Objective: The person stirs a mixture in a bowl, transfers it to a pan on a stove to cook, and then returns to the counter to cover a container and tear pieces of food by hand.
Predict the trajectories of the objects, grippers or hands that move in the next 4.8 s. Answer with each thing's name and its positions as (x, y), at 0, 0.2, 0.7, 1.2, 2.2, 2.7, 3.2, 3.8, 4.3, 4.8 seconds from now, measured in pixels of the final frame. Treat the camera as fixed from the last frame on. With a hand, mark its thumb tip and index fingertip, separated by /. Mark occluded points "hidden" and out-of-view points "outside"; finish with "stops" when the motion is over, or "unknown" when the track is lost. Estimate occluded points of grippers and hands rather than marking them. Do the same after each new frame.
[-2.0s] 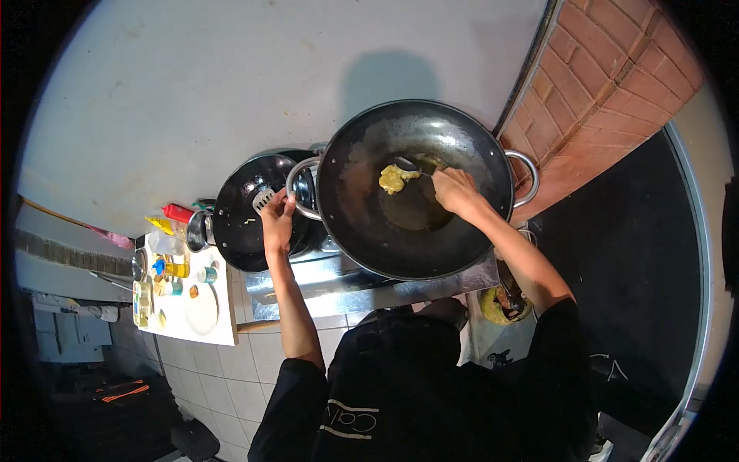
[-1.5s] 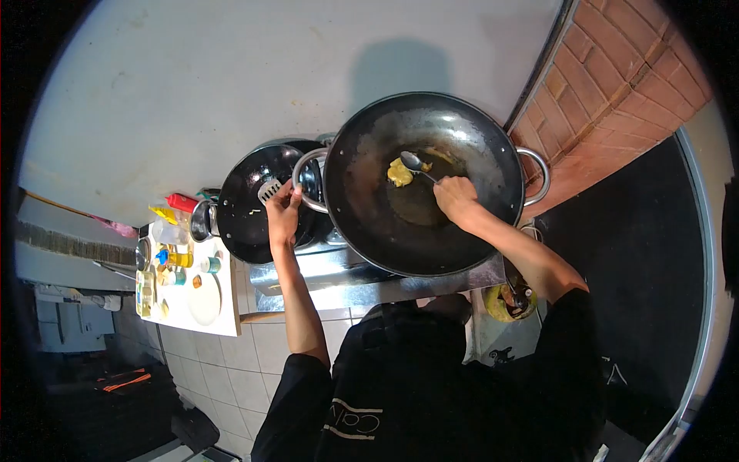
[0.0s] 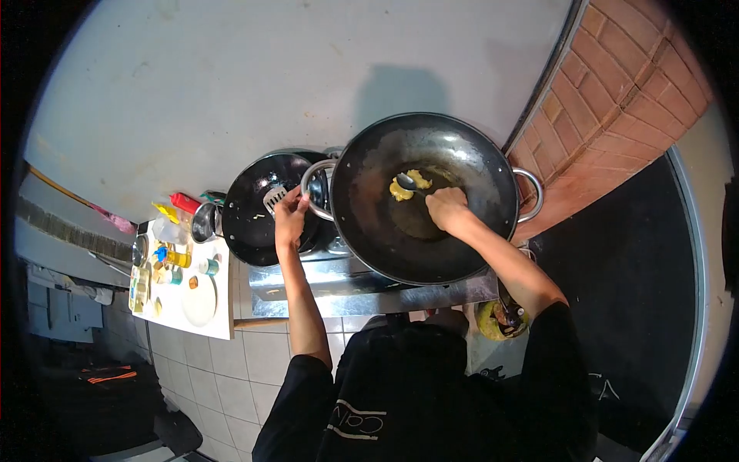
metal spoon: (413, 187) (415, 189) (416, 191) (410, 199) (425, 199) (423, 189) (423, 196) (428, 188) (426, 190) (432, 189)
right hand: (439, 207)/(438, 207) (441, 208)/(441, 209) (438, 194)/(445, 198) (432, 210)/(433, 211) (449, 198)/(455, 200) (448, 200)/(447, 200) (449, 210)/(449, 211) (454, 199)/(452, 199) (452, 206)/(450, 204) (454, 199)/(456, 201)

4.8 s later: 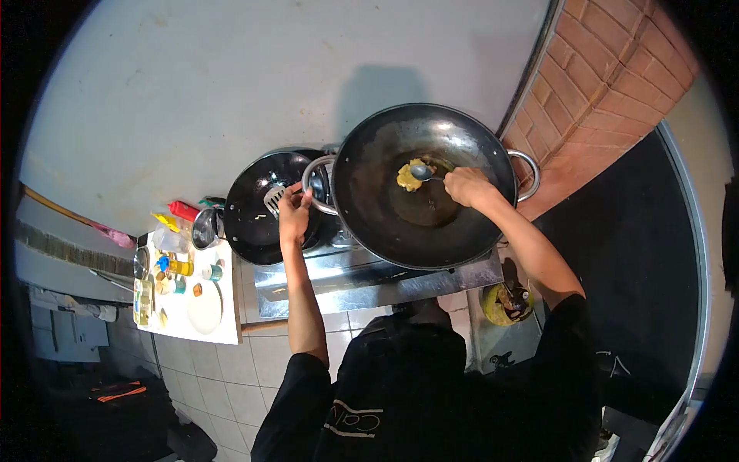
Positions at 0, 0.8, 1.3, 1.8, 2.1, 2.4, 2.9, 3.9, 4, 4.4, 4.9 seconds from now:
metal spoon: (431, 176) (430, 182) (449, 179) (438, 175) (432, 173) (422, 170) (440, 181) (418, 171) (418, 170) (419, 158) (423, 151)
yellow fried batter piece: (411, 174) (414, 174) (416, 175) (407, 171) (401, 173) (395, 175) (399, 178) (387, 164) (386, 163) (384, 156) (391, 148)
right hand: (454, 184)/(456, 186) (451, 184)/(455, 188) (466, 170)/(473, 173) (454, 165)/(454, 175) (455, 162)/(454, 173) (447, 164)/(447, 173) (457, 169)/(462, 183) (440, 160)/(439, 171) (441, 158)/(439, 170) (444, 146)/(441, 157) (447, 137)/(445, 145)

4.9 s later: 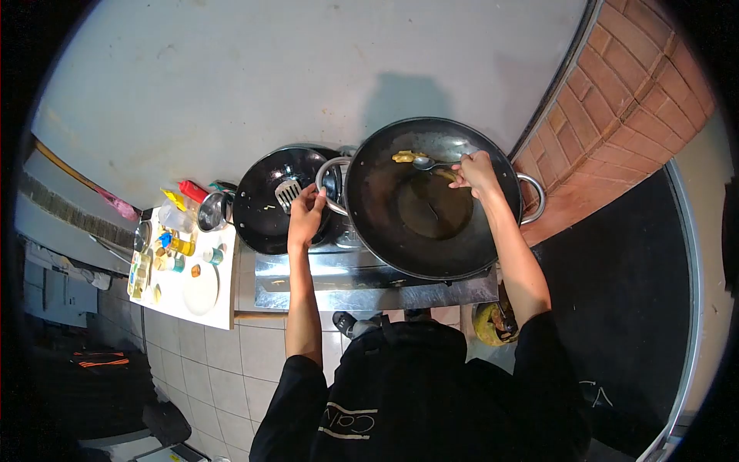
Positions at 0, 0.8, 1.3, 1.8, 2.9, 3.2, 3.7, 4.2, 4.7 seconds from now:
metal spoon: (436, 164) (456, 182) (439, 182) (451, 187) (450, 184) (465, 166) (485, 188) (511, 198) (495, 194)
yellow fried batter piece: (406, 157) (424, 177) (426, 183) stops
left hand: (325, 188)/(317, 181) (325, 187)/(316, 181) (326, 188)/(317, 183) (330, 189)/(319, 181) (326, 192)/(315, 183) (333, 253)/(338, 255) (455, 281)/(445, 289) (453, 284)/(441, 283) (450, 282)/(440, 281)
right hand: (462, 154)/(459, 161) (479, 172)/(476, 184) (462, 187)/(469, 190) (468, 191)/(474, 195) (468, 191)/(467, 193) (497, 185)/(495, 181) (515, 198)/(517, 202) (536, 212)/(538, 217) (520, 206)/(524, 208)

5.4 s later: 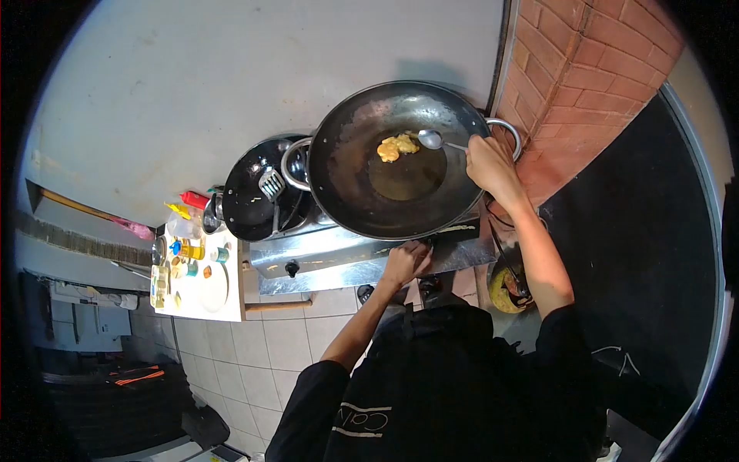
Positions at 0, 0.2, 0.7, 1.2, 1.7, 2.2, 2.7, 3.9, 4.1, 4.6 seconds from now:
metal spoon: (445, 143) (442, 145) (432, 141) (407, 150) (382, 163) (374, 168) (370, 167) (380, 200) (382, 205) (377, 207)
yellow fried batter piece: (396, 147) (396, 147) (396, 147) (373, 154) (359, 168) (351, 167) (348, 162) (364, 200) (365, 202) (358, 205)
left hand: (429, 252)/(422, 251) (395, 264)/(387, 270) (265, 196)/(271, 192) (268, 163)/(267, 161) (283, 163)/(282, 163) (289, 161)/(287, 160) stops
right hand: (477, 154)/(478, 150) (469, 148)/(467, 142) (451, 134)/(449, 127) (424, 139)/(435, 140) (401, 157)/(412, 159) (393, 167)/(404, 171) (388, 166)/(399, 171) (400, 202)/(410, 205) (403, 210)/(410, 212) (403, 215)/(409, 218)

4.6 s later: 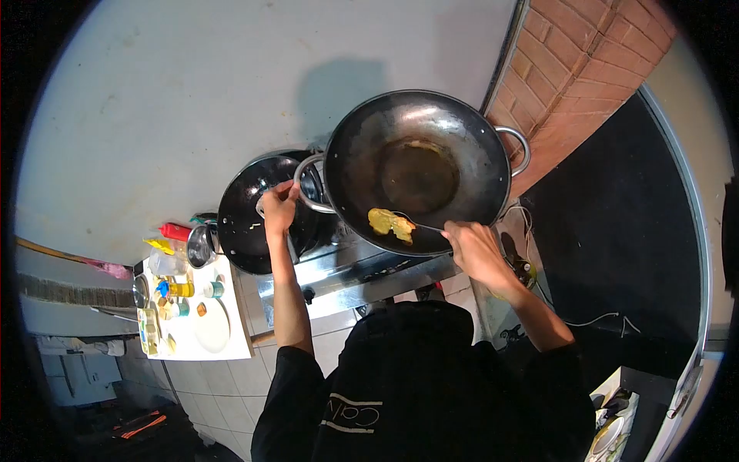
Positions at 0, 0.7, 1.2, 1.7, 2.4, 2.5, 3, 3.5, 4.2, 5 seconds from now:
metal spoon: (420, 225) (423, 222) (427, 223) (426, 224) (423, 222) (423, 223) (432, 217) (452, 180) (439, 169) (227, 274)
yellow fried batter piece: (391, 224) (396, 225) (398, 227) (397, 228) (393, 226) (391, 225) (399, 219) (415, 180) (399, 167) (210, 270)
left hand: (298, 180)/(296, 179) (296, 181)/(291, 180) (296, 185)/(289, 185) (294, 184)/(289, 186) (296, 185)/(291, 187) (295, 184)/(290, 187) (291, 181)/(288, 189) (292, 183)/(289, 193) (309, 232)/(306, 225) (236, 359)/(235, 350)
right hand: (449, 231)/(454, 233) (448, 220)/(455, 222) (450, 217)/(456, 219) (447, 216)/(456, 218) (447, 215)/(455, 217) (446, 215)/(454, 217) (457, 209)/(469, 214) (476, 175)/(487, 179) (462, 162)/(478, 167) (232, 266)/(253, 257)

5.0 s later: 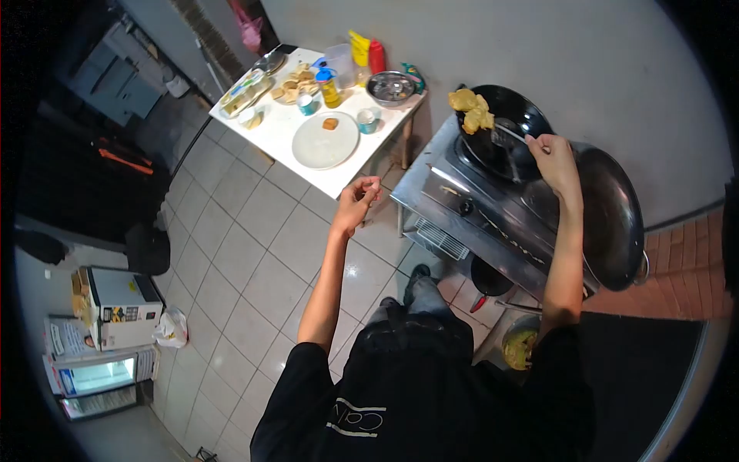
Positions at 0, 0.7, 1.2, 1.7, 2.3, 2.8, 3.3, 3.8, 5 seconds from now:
metal spoon: (503, 131) (359, 96) (319, 105) (299, 84) (304, 84) (304, 74) (294, 73) (375, 96) (346, 154)
yellow fried batter piece: (471, 110) (340, 96) (306, 105) (294, 81) (301, 80) stops
left hand: (379, 183)/(380, 177) (303, 145)/(305, 146) (290, 140)/(291, 142) (271, 129)/(277, 126) (267, 130)/(275, 128) (268, 128)/(275, 129) (275, 125)/(282, 125) (301, 133)/(297, 135) (303, 152)/(291, 146)
right hand: (528, 134)/(537, 148) (374, 96)/(383, 104) (326, 104)/(334, 109) (303, 85)/(307, 90) (305, 87)/(309, 92) (308, 84)/(310, 80) (299, 84)/(302, 88) (373, 112)/(370, 118) (353, 172)/(354, 176)

